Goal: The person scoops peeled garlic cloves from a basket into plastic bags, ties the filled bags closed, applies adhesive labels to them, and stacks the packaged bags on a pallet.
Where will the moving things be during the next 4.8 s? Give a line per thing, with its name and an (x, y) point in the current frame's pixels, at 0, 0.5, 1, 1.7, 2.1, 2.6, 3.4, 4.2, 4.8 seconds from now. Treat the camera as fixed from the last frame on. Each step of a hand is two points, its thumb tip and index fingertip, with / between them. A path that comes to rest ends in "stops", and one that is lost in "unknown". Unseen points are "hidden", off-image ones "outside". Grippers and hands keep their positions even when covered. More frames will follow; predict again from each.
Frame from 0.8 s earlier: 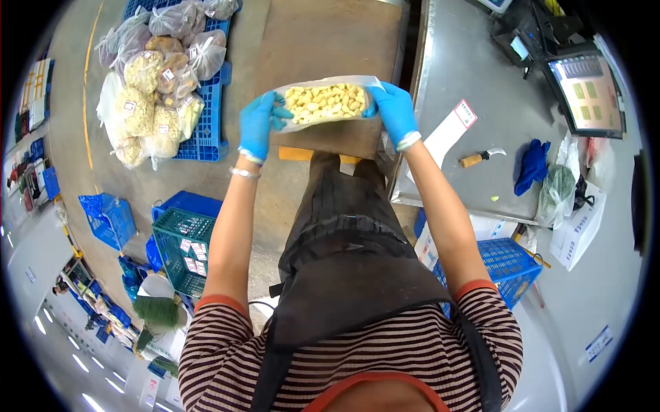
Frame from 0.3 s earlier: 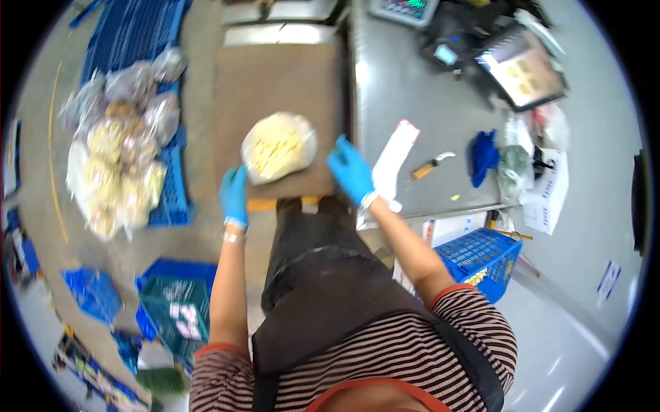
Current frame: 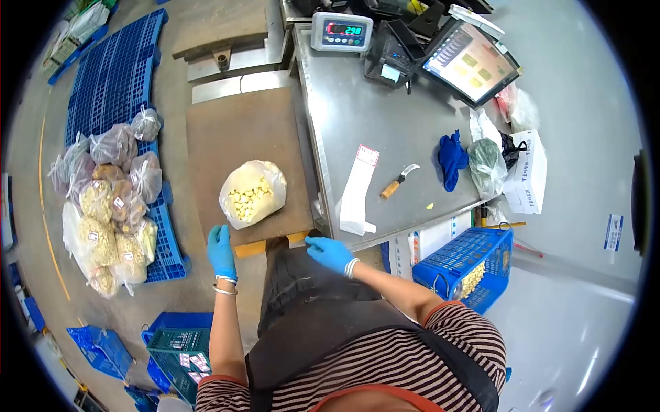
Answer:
clear plastic bag of peeled garlic: (253, 194) (253, 194) (253, 194) (253, 194) (253, 194) (255, 189) (256, 194) (305, 199) (498, 215)
handful of peeled garlic cloves: hidden hidden hidden (451, 284) (493, 271) (250, 212) hidden hidden hidden
curved knife with wooden handle: (398, 181) (398, 181) (398, 181) (398, 181) (398, 181) (398, 181) (398, 181) (398, 181) (445, 162)
left hand: (225, 228)/(221, 226) (228, 207)/(223, 212) (281, 216)/(252, 207) (401, 238)/(397, 222) (288, 241)/(259, 237) (226, 205)/(230, 202) (219, 227)/(220, 220) (263, 190)/(270, 196) (480, 229)/(470, 224)
right hand: (310, 250)/(309, 240) (269, 225)/(265, 214) (486, 268)/(486, 266) (457, 274)/(456, 271) (498, 263)/(496, 255) (246, 196)/(236, 202) (262, 215)/(253, 216) (376, 218)/(377, 205) (463, 191)/(455, 184)

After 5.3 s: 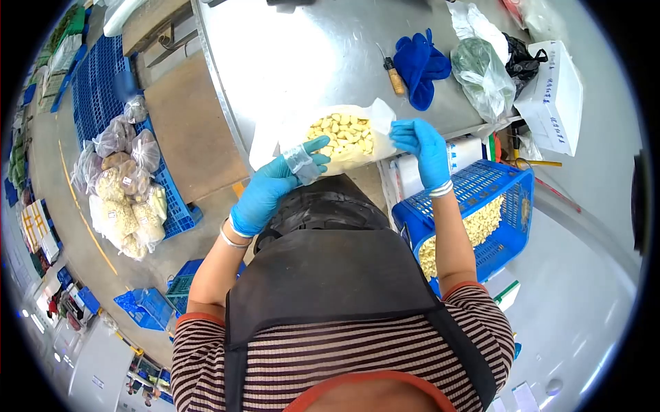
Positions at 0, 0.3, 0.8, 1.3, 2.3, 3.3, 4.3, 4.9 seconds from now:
clear plastic bag of peeled garlic: (340, 139) (324, 140) (311, 130) (327, 129) (329, 127) (334, 130) stops
white label backing strip: (265, 139) (265, 139) (265, 139) (265, 139) (265, 139) (273, 130) (278, 137) (267, 153)
red-bordered adhesive label: (275, 84) (275, 84) (275, 84) (275, 84) (275, 84) (275, 84) (267, 96) (282, 113)
left hand: (304, 182)/(323, 145) (314, 179)/(327, 149) (353, 147)/(358, 110) (330, 155)/(319, 155) (349, 170)/(342, 160) (270, 104)/(262, 107) (268, 109)/(265, 108) (266, 123)/(268, 118)
right hand: (418, 121)/(399, 125) (347, 176)/(343, 175) (354, 154)/(357, 143) (360, 96)/(362, 93) (366, 109)/(366, 103) (309, 88)/(307, 73) (273, 100)/(271, 92) (287, 104)/(287, 103)

